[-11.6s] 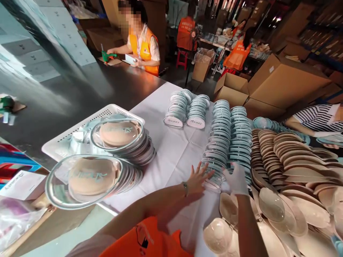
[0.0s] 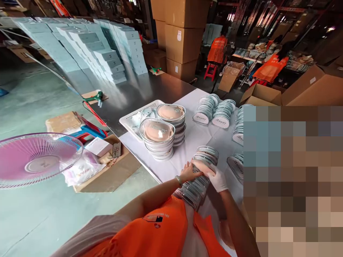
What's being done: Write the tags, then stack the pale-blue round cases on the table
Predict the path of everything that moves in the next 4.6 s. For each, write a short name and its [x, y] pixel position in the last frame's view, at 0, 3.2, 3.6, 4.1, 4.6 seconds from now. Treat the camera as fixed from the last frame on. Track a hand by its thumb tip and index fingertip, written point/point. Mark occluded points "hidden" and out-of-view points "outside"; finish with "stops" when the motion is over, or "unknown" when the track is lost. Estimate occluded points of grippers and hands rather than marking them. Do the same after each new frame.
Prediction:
beige bra pads: hidden [193, 193] [223, 177] hidden hidden
left hand: [202, 174]/[192, 158] [199, 188]/[204, 184] [195, 181]/[186, 165] [196, 184]/[187, 166] [197, 188]/[190, 169]
right hand: [209, 171]/[210, 166] [195, 206]/[198, 193] [218, 181]/[227, 177] [201, 184]/[201, 183] [202, 188]/[205, 191]

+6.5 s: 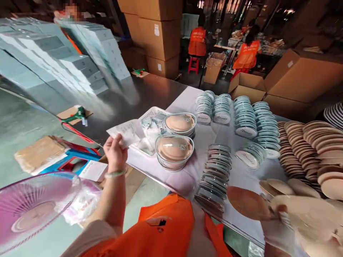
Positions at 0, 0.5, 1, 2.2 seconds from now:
beige bra pads: hidden [226, 186] [242, 189] hidden
left hand: [120, 133]/[127, 133] [226, 179]/[218, 167] [214, 199]/[210, 190] [213, 211]/[212, 188]

